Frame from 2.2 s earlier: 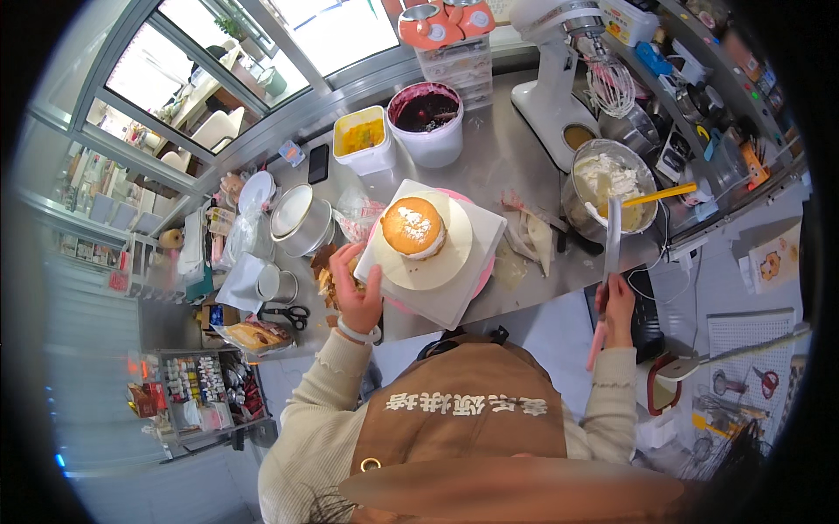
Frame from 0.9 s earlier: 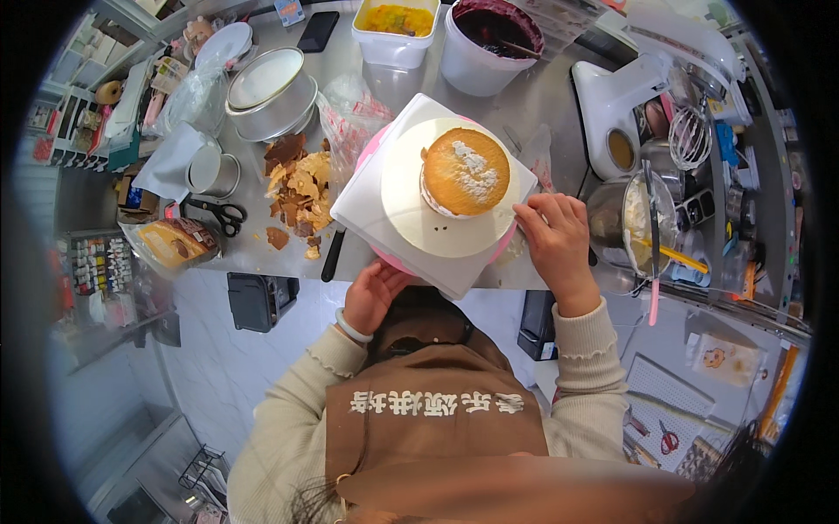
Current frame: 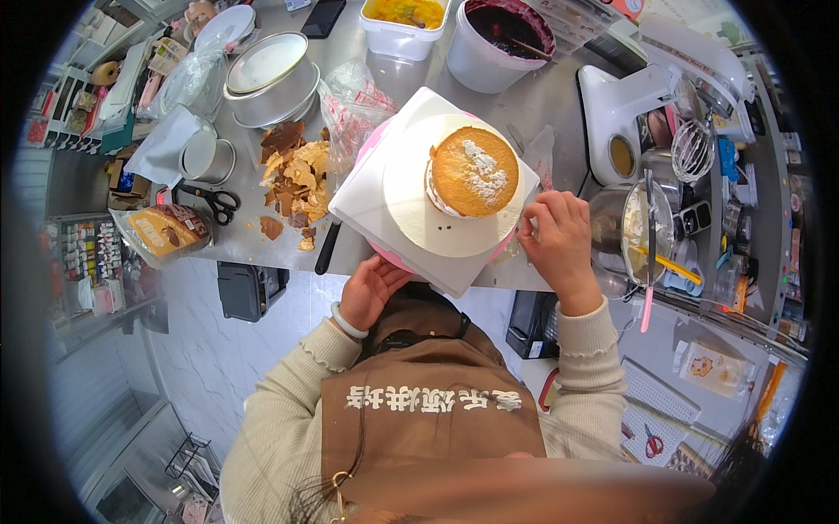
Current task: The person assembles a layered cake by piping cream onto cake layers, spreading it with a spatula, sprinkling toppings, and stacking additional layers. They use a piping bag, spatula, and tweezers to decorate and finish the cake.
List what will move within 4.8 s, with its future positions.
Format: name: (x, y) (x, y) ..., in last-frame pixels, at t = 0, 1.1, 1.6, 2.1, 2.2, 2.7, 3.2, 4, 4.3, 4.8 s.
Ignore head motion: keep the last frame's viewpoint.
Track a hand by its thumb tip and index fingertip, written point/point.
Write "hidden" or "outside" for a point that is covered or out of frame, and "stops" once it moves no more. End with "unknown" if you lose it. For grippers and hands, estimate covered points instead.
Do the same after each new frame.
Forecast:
black tweezers: hidden hidden hidden hidden hidden hidden hidden (622, 138) (561, 209) (546, 206)
small clear plastic drawer: (586, 5) (586, 5) (586, 5) (586, 5) (586, 5) (580, 11) (568, 10) (581, 4) stops
right hand: (533, 222)/(534, 214) (510, 357)/(512, 354) (580, 264)/(584, 248) (573, 20)/(571, 13) (566, 10)/(564, 5) (567, 30)/(566, 28) (570, 31)/(576, 28) (629, 138)/(624, 132) (559, 212)/(567, 203) (543, 211)/(549, 201)

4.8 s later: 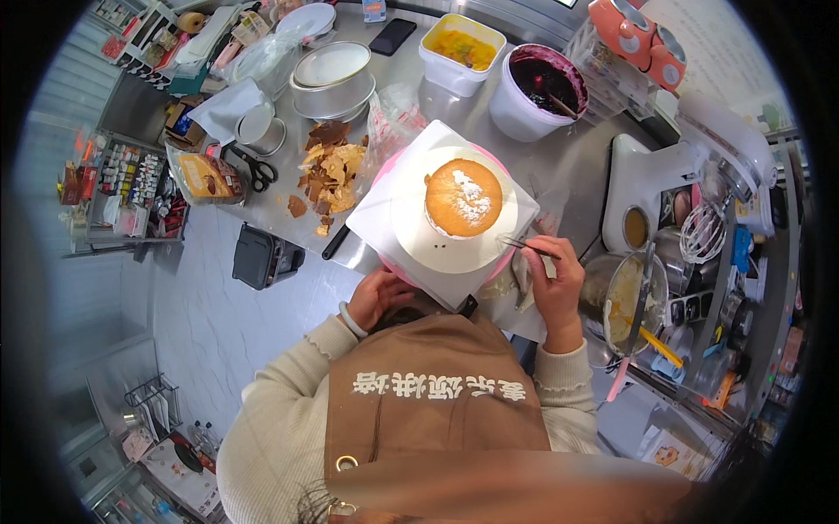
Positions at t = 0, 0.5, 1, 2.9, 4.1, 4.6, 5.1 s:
black tweezers: (531, 248) (532, 248) (528, 275) (397, 306) (527, 247) (515, 241) (511, 237)
left hand: (390, 273)/(405, 266) (389, 272)/(405, 267) (392, 271)/(407, 266) (376, 285)/(372, 288) (385, 266)/(391, 250) stops
right hand: (527, 251)/(534, 243) (528, 249)/(534, 243) (524, 274)/(539, 268) (434, 329)/(426, 322) (545, 256)/(544, 246) (527, 251)/(530, 245) (525, 248)/(526, 242)

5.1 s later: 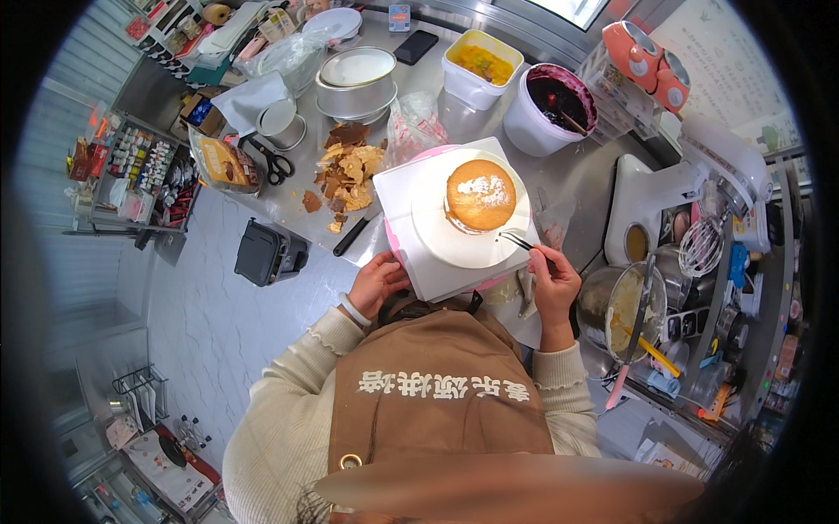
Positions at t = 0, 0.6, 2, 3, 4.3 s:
black tweezers: (520, 242) (523, 244) (514, 253) (487, 275) (584, 239)
left hand: (394, 264)/(400, 251) (393, 261)/(397, 249) (346, 204)/(341, 184) (416, 264)/(418, 250) (353, 180)/(350, 179)
right hand: (533, 253)/(535, 248) (539, 253)/(538, 250) (526, 263)/(530, 258) (505, 280)/(510, 277) (585, 245)/(587, 233)

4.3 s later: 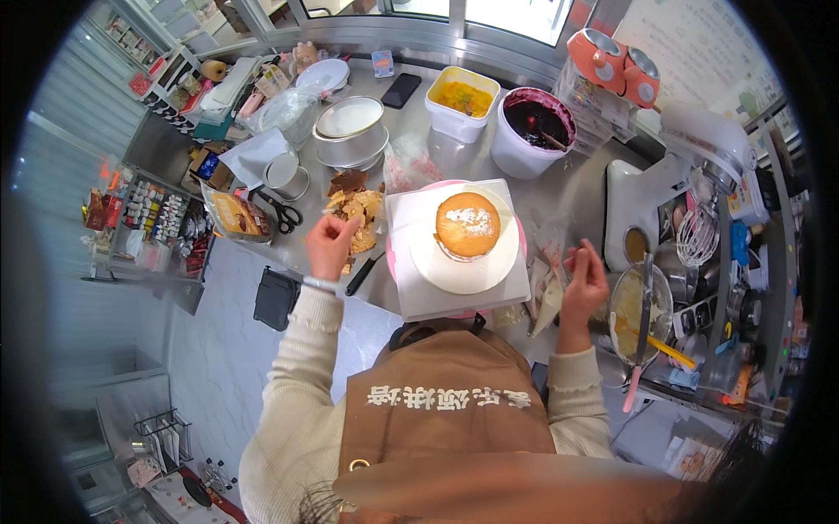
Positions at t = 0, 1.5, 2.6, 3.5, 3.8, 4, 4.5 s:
black tweezers: (575, 250) (588, 232) stops
left hand: (355, 224)/(353, 223) (412, 230)/(409, 229) (455, 250)/(456, 185) (447, 251)/(445, 180) (438, 258)/(437, 220) (442, 258)/(450, 258) (510, 329)/(516, 332)
right hand: (578, 256)/(579, 244) (451, 264)/(447, 227) (485, 259)/(489, 247) (586, 327)/(589, 325) (604, 346)/(612, 331) (691, 390)/(703, 373) unknown

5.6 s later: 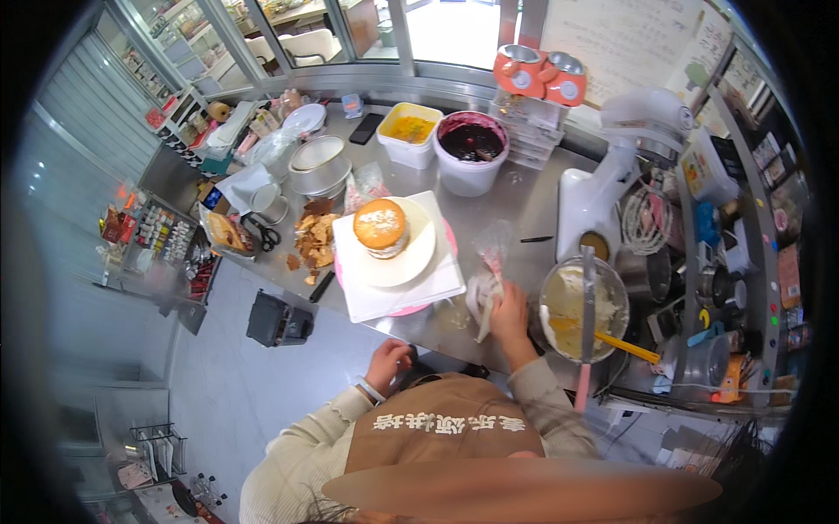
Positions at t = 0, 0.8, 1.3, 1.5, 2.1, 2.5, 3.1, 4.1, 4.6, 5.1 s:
clear piping bag of white cream: (489, 288) (576, 326) (518, 285) (488, 286) (455, 295) (453, 294) (457, 295) (465, 299) stops
left hand: (404, 348)/(404, 348) (347, 305)/(359, 302) (334, 290)/(350, 291) (327, 278)/(352, 288) (321, 255)/(340, 277) (316, 236)/(340, 256) (315, 231)/(339, 255) (317, 225)/(342, 252) (316, 223)/(341, 248) (318, 230)/(342, 258)
right hand: (494, 296)/(501, 287) (618, 324)/(601, 316) (561, 274)/(527, 278) (526, 285)/(488, 286) (482, 293)/(452, 292) (478, 289)/(450, 291) (481, 285)/(451, 288) stops

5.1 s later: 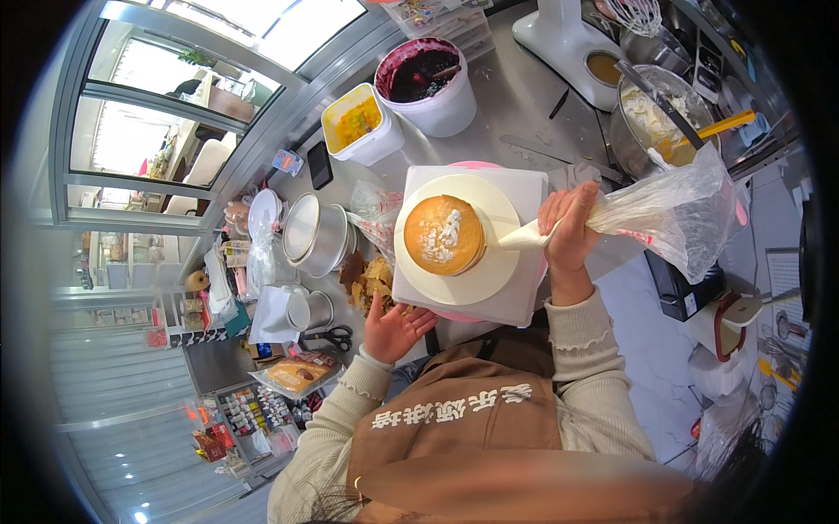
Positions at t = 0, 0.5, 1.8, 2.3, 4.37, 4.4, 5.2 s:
palette knife with pink handle: (690, 132) (690, 132) (690, 132) (690, 132) (690, 132) (690, 132) (645, 169)
clear piping bag of white cream: (603, 219) (599, 215) (630, 222) (608, 278) (682, 310) (681, 310) (606, 272)
left hand: (374, 292)/(420, 293) (363, 287)/(408, 284) (357, 288)/(385, 282) (597, 297)/(610, 280) (696, 330)/(705, 296) (696, 324)/(706, 292) (574, 238)/(592, 209)
right hand: (588, 181)/(566, 218) (581, 176)/(561, 216) (606, 188)/(589, 215) (625, 285)/(643, 277) (697, 292)/(684, 295) (693, 292)/(682, 296) (672, 219)/(671, 202)

